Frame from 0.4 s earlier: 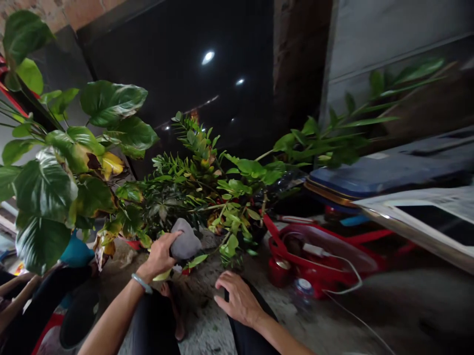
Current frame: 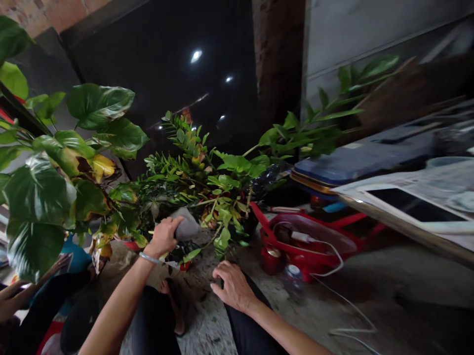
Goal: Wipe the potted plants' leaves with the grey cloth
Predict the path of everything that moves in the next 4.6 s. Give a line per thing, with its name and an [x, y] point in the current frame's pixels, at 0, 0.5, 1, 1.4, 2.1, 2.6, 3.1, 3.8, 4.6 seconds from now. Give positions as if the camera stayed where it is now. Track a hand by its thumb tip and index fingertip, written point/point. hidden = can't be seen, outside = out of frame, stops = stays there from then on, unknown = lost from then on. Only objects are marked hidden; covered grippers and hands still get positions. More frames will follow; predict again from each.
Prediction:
grey and yellow cloth: [186, 226] [193, 246] [166, 246] [148, 232] [164, 252] [160, 245] [172, 231] [178, 202] [181, 254]
left hand: [173, 239]/[184, 219] [177, 250]/[187, 228] [152, 261]/[159, 237] [147, 252]/[144, 230] [158, 264]/[158, 238] [159, 258]/[158, 232] [167, 242]/[166, 216] [172, 224]/[175, 200] [175, 271]/[177, 242]
right hand: [217, 284]/[216, 283] [220, 282]/[219, 282] [223, 280]/[221, 281] [224, 280]/[221, 282] [228, 278]/[225, 282] [228, 278]/[224, 280] [228, 277]/[225, 281] [227, 277]/[224, 280] [215, 271]/[211, 268]

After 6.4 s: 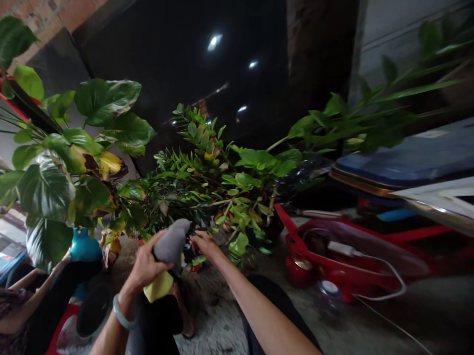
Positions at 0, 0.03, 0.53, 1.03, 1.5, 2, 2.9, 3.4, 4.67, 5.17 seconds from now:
grey and yellow cloth: [170, 248] [166, 240] [167, 239] [166, 244] [186, 234] [189, 231] [182, 254] [169, 256] [177, 201] [189, 212]
left hand: [170, 262]/[168, 231] [167, 256]/[164, 226] [169, 254]/[165, 223] [167, 259]/[163, 230] [183, 244]/[184, 215] [187, 244]/[187, 215] [177, 269]/[178, 239] [167, 268]/[164, 244] [182, 223]/[174, 198] [187, 231]/[185, 204]
right hand: [189, 235]/[191, 242] [190, 234]/[191, 241] [193, 232]/[192, 235] [194, 234]/[194, 238] [193, 241]/[196, 245] [196, 239]/[195, 241] [198, 241]/[198, 243] [196, 240]/[196, 242] [195, 245]/[196, 247] [197, 245]/[200, 248]

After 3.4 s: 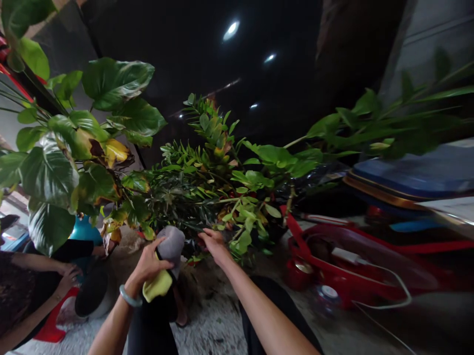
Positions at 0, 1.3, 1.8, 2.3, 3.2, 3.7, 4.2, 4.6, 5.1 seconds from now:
grey and yellow cloth: [170, 248] [183, 194] [194, 206] [169, 209] [165, 238] [194, 217] [191, 228] [194, 260] [175, 250]
left hand: [168, 260]/[166, 236] [187, 217]/[180, 190] [191, 225]/[190, 197] [172, 226]/[165, 201] [164, 241]/[156, 223] [193, 227]/[183, 203] [188, 233]/[180, 211] [189, 259]/[186, 232] [172, 251]/[166, 232]
right hand: [198, 234]/[198, 236] [196, 239]/[198, 241] [198, 239]/[201, 243] [197, 238]/[198, 240] [201, 237]/[204, 242] [199, 241]/[201, 245] [201, 244]/[203, 246] [204, 239]/[204, 243] [206, 238]/[208, 242]

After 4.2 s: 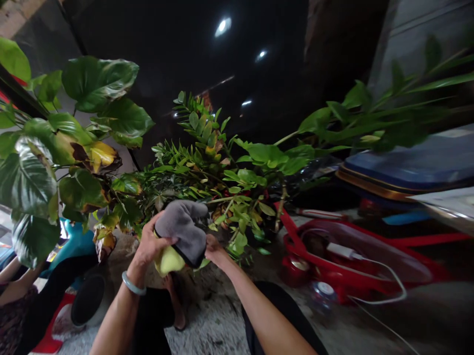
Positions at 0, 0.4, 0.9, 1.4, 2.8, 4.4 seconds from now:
grey and yellow cloth: [181, 233] [185, 266] [167, 256] [161, 266] [194, 238] [194, 250]
left hand: [178, 239]/[170, 215] [180, 266]/[178, 237] [163, 257]/[158, 236] [158, 267]/[155, 248] [185, 249]/[189, 228] [194, 264]/[190, 235]

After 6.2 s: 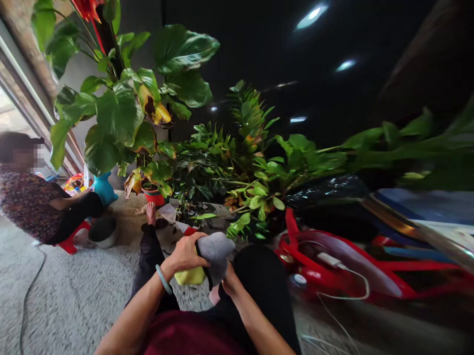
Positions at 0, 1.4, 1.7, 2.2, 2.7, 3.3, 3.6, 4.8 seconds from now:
grey and yellow cloth: [213, 254] [206, 238] [187, 191] [180, 181] [185, 173] [184, 193] [191, 167] [219, 204]
left hand: [210, 268]/[209, 237] [204, 245]/[202, 220] [186, 203]/[183, 186] [179, 191]/[175, 178] [180, 186]/[181, 172] [179, 196]/[182, 180] [186, 176]/[186, 159] [208, 204]/[221, 192]
right hand: [211, 255]/[212, 259] [206, 265]/[207, 266] [207, 267]/[203, 265] [205, 267]/[204, 265] [205, 267]/[203, 264] [234, 209]/[232, 211] [228, 202]/[222, 202] [226, 205]/[228, 206]

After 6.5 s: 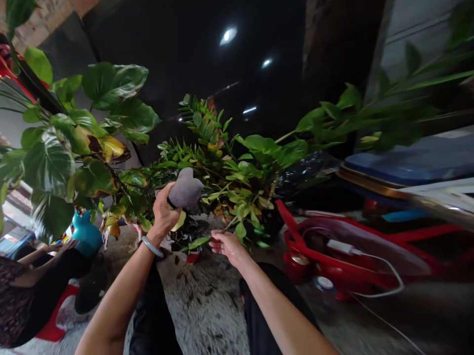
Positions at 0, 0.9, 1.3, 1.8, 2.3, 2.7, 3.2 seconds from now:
grey and yellow cloth: [185, 192] [144, 214] [154, 224] [169, 238] [177, 239] [185, 239] [197, 217]
left hand: [179, 210]/[178, 188] [145, 221]/[137, 211] unknown
right hand: [211, 236]/[212, 233] [211, 238]/[212, 235] [212, 238]/[213, 235] [212, 238]/[213, 236] [214, 239]/[214, 236] [217, 240]/[218, 239] [220, 242]/[221, 240]

